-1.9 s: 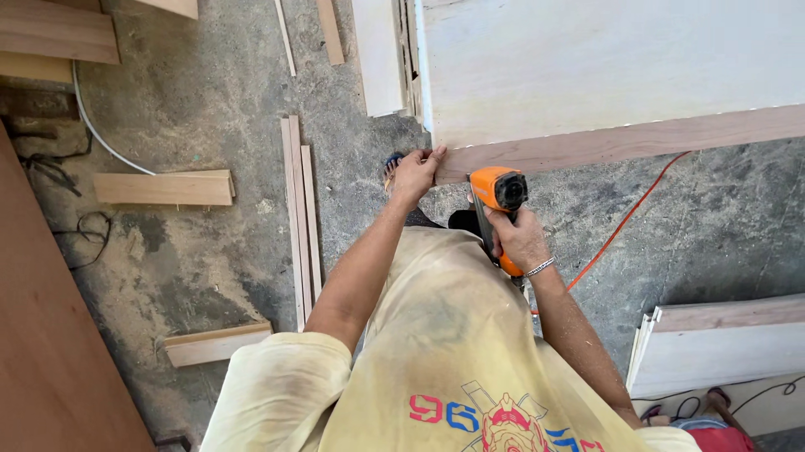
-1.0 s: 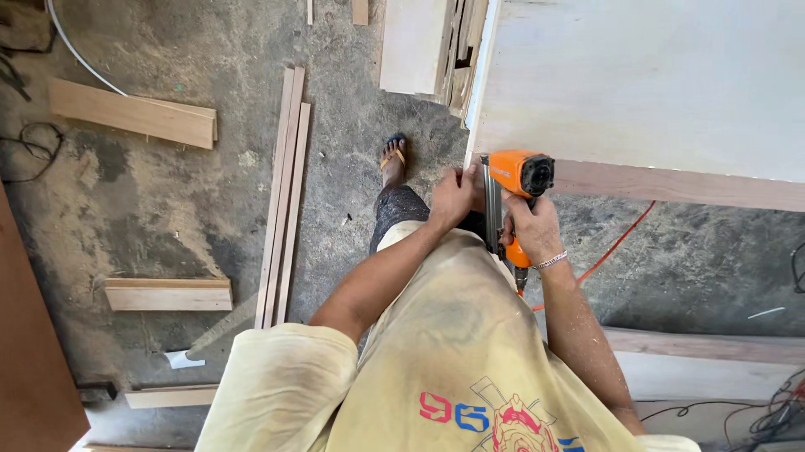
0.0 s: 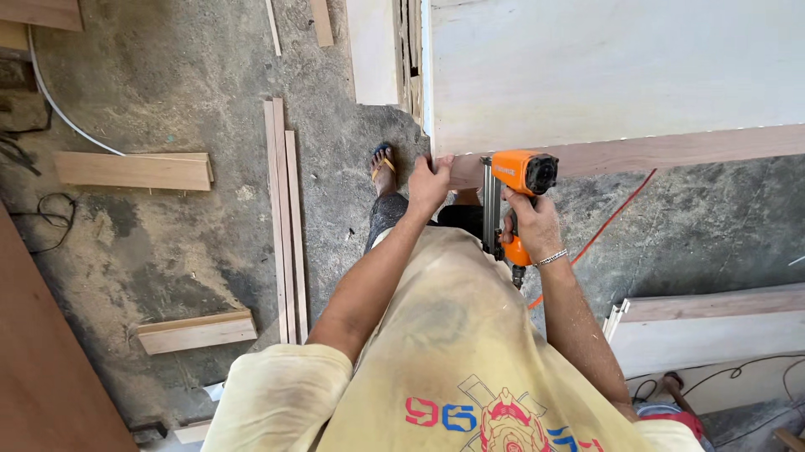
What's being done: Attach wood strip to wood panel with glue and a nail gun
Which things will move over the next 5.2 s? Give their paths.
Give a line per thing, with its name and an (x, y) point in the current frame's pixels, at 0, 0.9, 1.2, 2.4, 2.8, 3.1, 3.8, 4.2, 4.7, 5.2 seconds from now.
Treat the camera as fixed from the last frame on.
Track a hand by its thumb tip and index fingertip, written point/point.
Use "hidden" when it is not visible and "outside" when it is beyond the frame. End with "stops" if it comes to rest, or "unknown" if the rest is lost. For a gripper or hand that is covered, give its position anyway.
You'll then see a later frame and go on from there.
orange pneumatic nail gun: (518, 186) (518, 173) (519, 176) outside outside outside outside outside outside outside
left hand: (451, 154)/(433, 156) (446, 153)/(431, 154) (440, 156)/(425, 151) outside outside outside outside outside outside outside
right hand: (505, 192)/(499, 199) (503, 181)/(501, 194) (510, 180)/(508, 214) outside outside outside outside outside outside outside

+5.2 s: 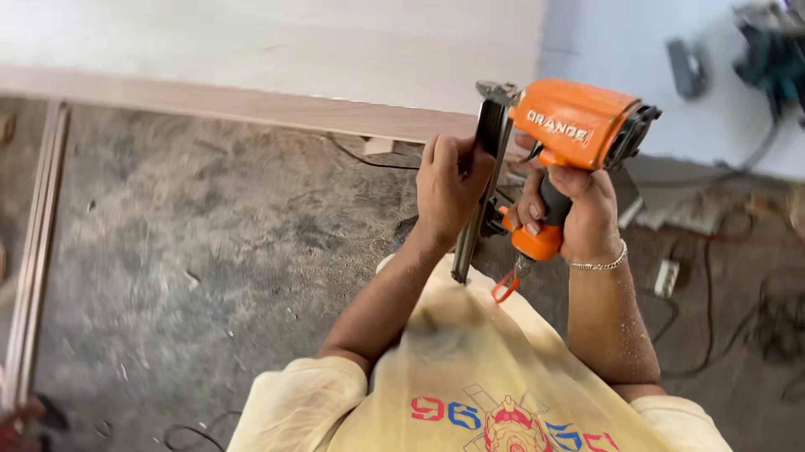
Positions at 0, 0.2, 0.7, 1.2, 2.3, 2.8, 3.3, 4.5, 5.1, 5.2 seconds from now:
orange pneumatic nail gun: (566, 148) (400, 157) outside outside outside outside outside outside outside outside
silver strip of brad nails: hidden hidden (52, 188) outside hidden hidden hidden hidden hidden hidden
left hand: (477, 147)/(466, 157) (355, 166)/(348, 179) (77, 197)/(78, 181) (59, 228)/(98, 206) outside outside outside outside outside outside
right hand: (556, 172)/(531, 203) (396, 180)/(399, 206) (15, 176)/(11, 198) outside/(12, 187) outside outside outside outside outside outside

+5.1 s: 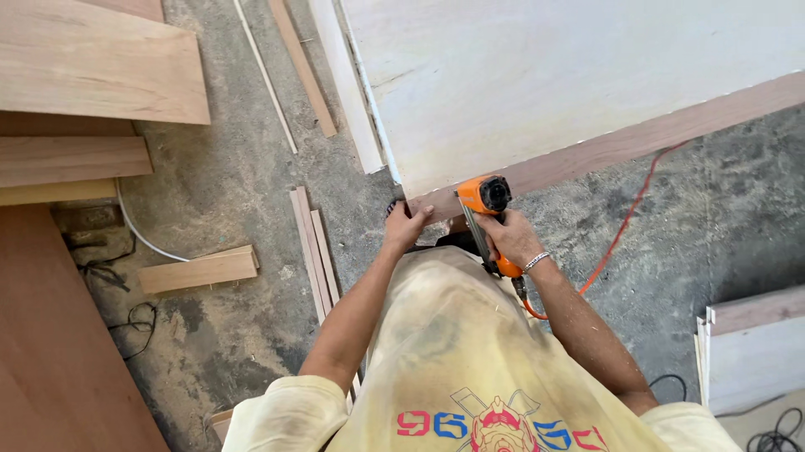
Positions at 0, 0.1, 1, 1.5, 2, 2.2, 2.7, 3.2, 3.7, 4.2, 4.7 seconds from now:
orange pneumatic nail gun: (483, 207) (500, 203) (537, 183) (536, 187) (588, 155) (588, 155) (588, 170) (610, 166) (614, 148) (609, 161) (642, 148)
left hand: (434, 206)/(412, 203) (438, 208)/(413, 206) (423, 208)/(405, 207) (422, 208)/(402, 205) (419, 208)/(398, 206) (415, 207)/(395, 206) (409, 212)/(390, 209) (404, 214)/(385, 212) (386, 218)/(370, 213) (374, 220)/(355, 214) (363, 220)/(334, 217)
right hand: (477, 218)/(485, 235) (491, 211)/(499, 237) (522, 188)/(525, 204) (524, 192)/(527, 206) (572, 160)/(568, 173) (572, 159)/(568, 174) (573, 173)/(571, 189) (594, 166)/(588, 182) (598, 153)/(594, 171) (597, 166)/(593, 183) (629, 152)/(624, 169)

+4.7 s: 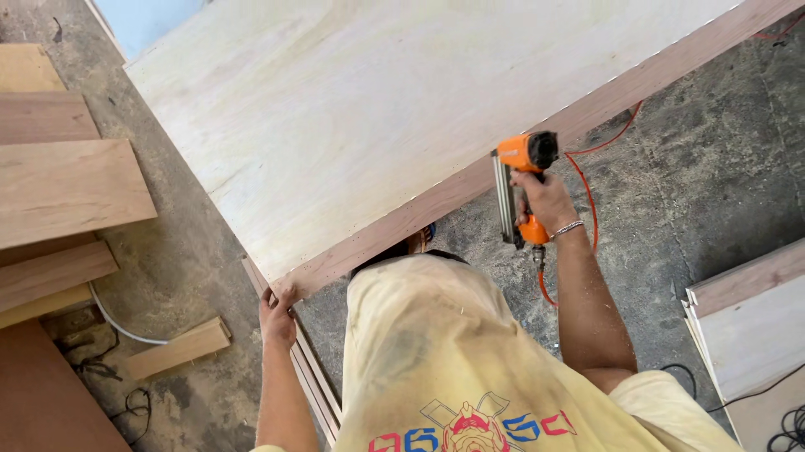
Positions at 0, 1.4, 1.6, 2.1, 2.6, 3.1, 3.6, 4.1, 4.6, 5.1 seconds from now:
orange pneumatic nail gun: (525, 167) (534, 164) (562, 141) (574, 120) (588, 117) (596, 127) (603, 121) (631, 98) (648, 96) (646, 104)
left hand: (295, 285)/(273, 285) (275, 293)/(269, 306) (257, 286)/(267, 293) (253, 287)/(273, 286) (441, 201)/(444, 213) (485, 175)/(483, 181) (492, 164)/(480, 185) stops
right hand: (512, 174)/(515, 189) (521, 171)/(526, 188) (542, 143)/(546, 166) (558, 130)/(561, 145) (575, 125)/(587, 151) (590, 142)/(606, 163) (598, 134)/(610, 148) (620, 109)/(627, 126) (632, 111)/(638, 125) (632, 118)/(635, 132)

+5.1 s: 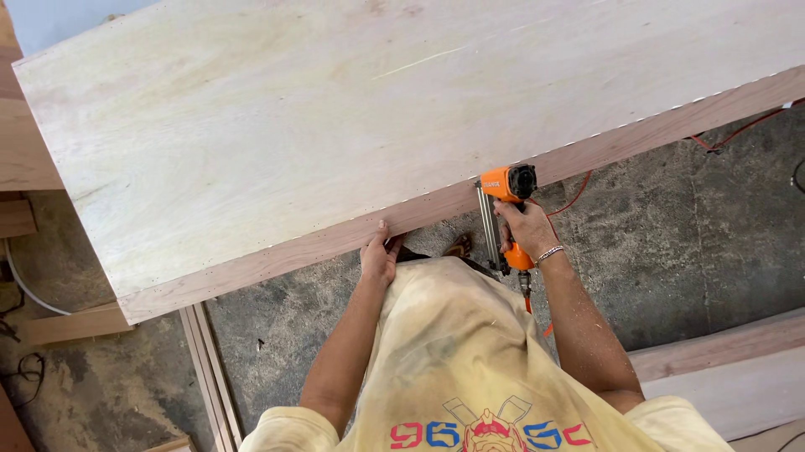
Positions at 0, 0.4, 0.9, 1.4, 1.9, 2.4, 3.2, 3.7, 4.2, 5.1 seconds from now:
orange pneumatic nail gun: (507, 196) (550, 169) (558, 166) (570, 174) (579, 170) (626, 141) (630, 152) (625, 151) (690, 122) (701, 123)
left hand: (384, 220)/(377, 232) (382, 220)/(374, 232) (380, 217)/(372, 233) (376, 221)/(368, 235) (370, 224)/(363, 235) (366, 224)/(356, 234) (365, 222)/(364, 226) (364, 224)/(361, 231) (455, 202)/(451, 209) (466, 199)/(454, 207)
right hand: (493, 205)/(498, 219) (532, 177)/(536, 192) (542, 172)/(544, 186) (557, 180)/(559, 194) (566, 179)/(568, 195) (611, 150)/(613, 167) (619, 157)/(624, 179) (618, 160)/(619, 179) (670, 131)/(674, 155) (682, 131)/(685, 155)

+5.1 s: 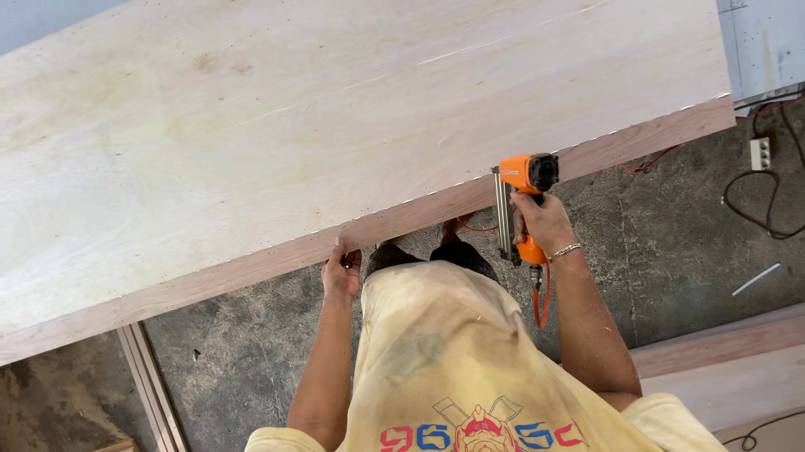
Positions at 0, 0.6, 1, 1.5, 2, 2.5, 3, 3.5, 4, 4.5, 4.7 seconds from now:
orange pneumatic nail gun: (526, 187) (520, 193) (561, 171) (566, 167) (569, 179) (601, 165) (613, 153) (613, 153) (641, 153) (634, 159) (656, 150)
left hand: (340, 238)/(336, 242) (338, 238)/(335, 242) (336, 237)/(334, 243) (358, 228)/(357, 233) (358, 228)/(355, 234) (357, 228)/(353, 234) (354, 230)/(346, 235) stops
right hand: (508, 194)/(512, 218) (508, 202)/(511, 221) (544, 179)/(546, 194) (552, 176)/(553, 190) (554, 189)/(556, 206) (585, 172)/(584, 192) (598, 160)/(601, 179) (600, 163)/(602, 179) (622, 163)/(629, 189) (617, 167)/(620, 187) (643, 158)/(639, 173)

